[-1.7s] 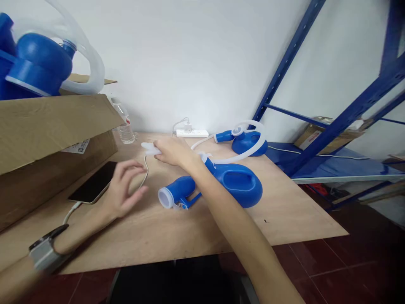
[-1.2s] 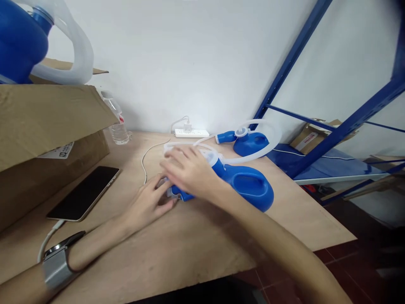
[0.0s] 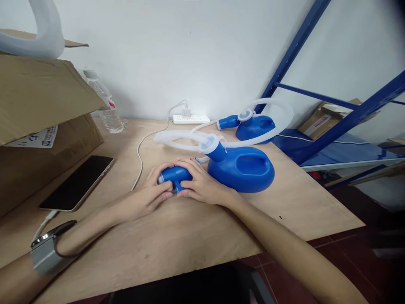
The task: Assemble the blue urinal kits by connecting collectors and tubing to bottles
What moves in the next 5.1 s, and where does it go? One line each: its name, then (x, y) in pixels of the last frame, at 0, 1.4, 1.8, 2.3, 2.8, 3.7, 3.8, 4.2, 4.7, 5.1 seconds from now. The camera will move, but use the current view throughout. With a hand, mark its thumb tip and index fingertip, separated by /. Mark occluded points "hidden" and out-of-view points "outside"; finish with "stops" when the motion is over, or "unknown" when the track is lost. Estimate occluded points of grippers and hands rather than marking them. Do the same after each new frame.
left hand: (170, 190)/(168, 197) (172, 194)/(172, 196) (171, 192)/(174, 200) (167, 190)/(164, 197) (171, 184)/(168, 166) (171, 178)/(165, 165) (172, 178)/(168, 167) (171, 182)/(168, 166) (169, 186)/(169, 166) (172, 191)/(166, 173)
right hand: (177, 196)/(183, 191) (175, 197)/(182, 191) (177, 198)/(184, 192) (179, 191)/(186, 191) (176, 194)/(184, 192) (174, 197)/(183, 191) (173, 198)/(182, 191) (173, 198)/(183, 193) (175, 197)/(186, 193) (164, 206)/(169, 170)

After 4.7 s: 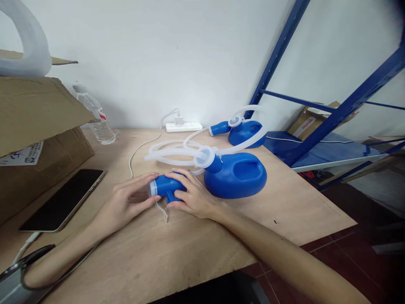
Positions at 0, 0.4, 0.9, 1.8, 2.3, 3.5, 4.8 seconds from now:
blue urinal collector with handle: (168, 187) (167, 193) (167, 195) (177, 183) (172, 186) (181, 177) (194, 188)
translucent tubing with connector cap: (181, 154) (181, 154) (181, 154) (181, 154) (181, 154) (181, 154) (200, 142)
translucent lid with strap: (153, 188) (154, 194) (155, 200) (139, 187) (137, 181) stops
white plastic ring: hidden hidden hidden (168, 185) (160, 189) (156, 192) (156, 194)
left hand: (160, 197)/(160, 177) (164, 203)/(158, 183) (161, 204)/(152, 191) (146, 179)/(142, 173) (167, 204)/(163, 202) (159, 200)/(158, 198) (219, 177)/(210, 153)
right hand: (167, 208)/(179, 202) (155, 219)/(160, 180) (155, 215)/(161, 187) (168, 198)/(171, 171) (162, 202)/(163, 175) (178, 187)/(176, 180) (226, 150)/(216, 137)

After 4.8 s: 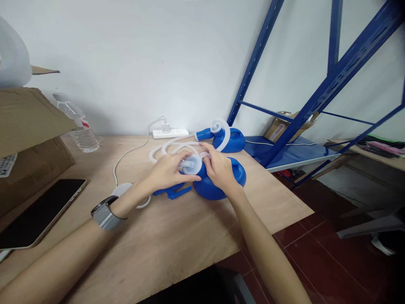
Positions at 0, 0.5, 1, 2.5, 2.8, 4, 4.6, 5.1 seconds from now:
blue urinal collector with handle: (172, 189) (172, 189) (172, 189) (172, 189) (172, 189) (154, 170) (158, 175) (162, 174)
blue urinal bottle: (218, 181) (219, 180) (221, 179) (222, 182) (223, 181) (217, 166) stops
translucent tubing with connector cap: (182, 149) (182, 145) (180, 145) (180, 145) (180, 145) (169, 145) (174, 146) (178, 144)
left hand: (200, 180)/(193, 158) (184, 150)/(171, 143) (191, 165)/(186, 164) (197, 176)/(181, 182) (193, 167)/(186, 171) (158, 178)/(167, 153) (161, 184)/(167, 161) (161, 182)/(168, 167)
right hand: (206, 155)/(197, 144) (205, 152)/(199, 146) (185, 180)/(191, 152) (183, 181)/(187, 162) (184, 178)/(187, 153) (172, 166)/(164, 160) (169, 164)/(166, 167) (173, 159)/(171, 165)

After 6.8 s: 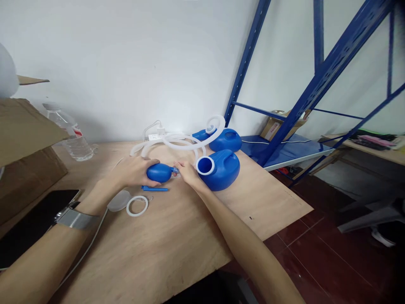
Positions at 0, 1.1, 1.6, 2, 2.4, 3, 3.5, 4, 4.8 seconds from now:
blue urinal collector with handle: (158, 174) (159, 173) (155, 171) (150, 170) (156, 175) (163, 176) (152, 178) (157, 174) hidden
left hand: (161, 182)/(157, 166) (162, 184)/(157, 168) (161, 180)/(153, 166) (156, 177)/(148, 166) (159, 185)/(153, 171) (163, 185)/(157, 169) (161, 171)/(150, 182) (159, 182)/(152, 172) unknown
right hand: (174, 160)/(172, 172) (175, 161)/(172, 169) (174, 161)/(169, 165) (174, 165)/(168, 158) (171, 177)/(167, 171) (172, 174)/(169, 172) (170, 176)/(170, 175) (170, 174)/(169, 172) (163, 166)/(168, 168)

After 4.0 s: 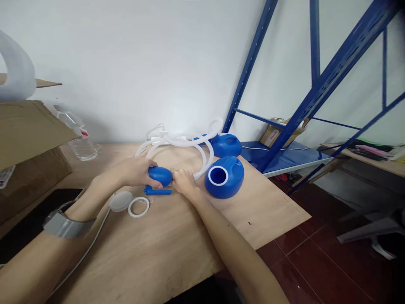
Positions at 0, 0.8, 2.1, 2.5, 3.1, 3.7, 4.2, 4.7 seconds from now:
blue urinal collector with handle: (159, 177) hidden (143, 172) (143, 170) (162, 167) (163, 168) (158, 171) (156, 186)
translucent tubing with connector cap: (185, 144) (182, 152) (185, 158) stops
white plastic ring: (139, 207) (139, 207) (148, 212) (156, 184) (178, 168) (178, 167) (181, 160) (162, 176)
right hand: (171, 177)/(170, 174) (165, 169)/(169, 170) (146, 203)/(149, 200) (157, 176)/(158, 179) (171, 167)/(174, 168) (172, 166)/(173, 169) (178, 160)/(178, 155) (170, 167)/(163, 167)

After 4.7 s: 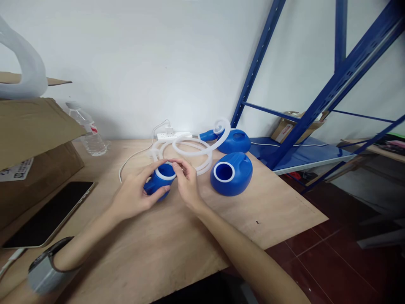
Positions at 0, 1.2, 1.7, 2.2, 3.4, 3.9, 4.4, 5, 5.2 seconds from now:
blue urinal collector with handle: (159, 181) (180, 178) (177, 173) (157, 193) (162, 202) (147, 192) (145, 196) (145, 198) (147, 194)
translucent lid with strap: (130, 193) (130, 193) (132, 188) (144, 172) (156, 181) (130, 175) (129, 174) (130, 176) (131, 177)
white plastic ring: (166, 171) (189, 160) (172, 169) (150, 181) hidden hidden hidden hidden hidden
left hand: (169, 185)/(168, 161) (159, 180)/(155, 167) (144, 188)/(140, 179) (140, 175)/(141, 171) (145, 193)/(156, 179) (141, 176)/(133, 167) unknown
right hand: (174, 162)/(167, 162) (194, 157)/(188, 158) (187, 154)/(185, 157) (141, 194)/(150, 165) (157, 170)/(152, 167) (144, 185)/(142, 169) (154, 173)/(144, 167) (153, 177)/(144, 164) (147, 183)/(143, 166)

